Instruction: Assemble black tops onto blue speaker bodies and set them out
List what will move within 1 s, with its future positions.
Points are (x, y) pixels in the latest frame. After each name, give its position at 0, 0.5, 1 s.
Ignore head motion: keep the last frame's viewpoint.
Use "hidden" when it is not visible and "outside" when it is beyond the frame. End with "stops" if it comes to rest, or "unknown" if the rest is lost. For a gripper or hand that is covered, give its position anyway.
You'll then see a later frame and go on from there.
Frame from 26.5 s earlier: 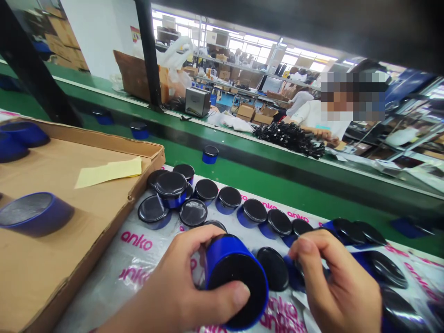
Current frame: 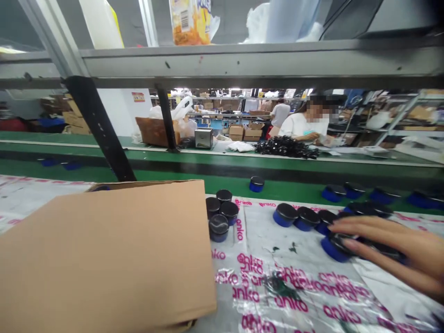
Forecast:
blue speaker with black top: (257, 184) (252, 184) (285, 207)

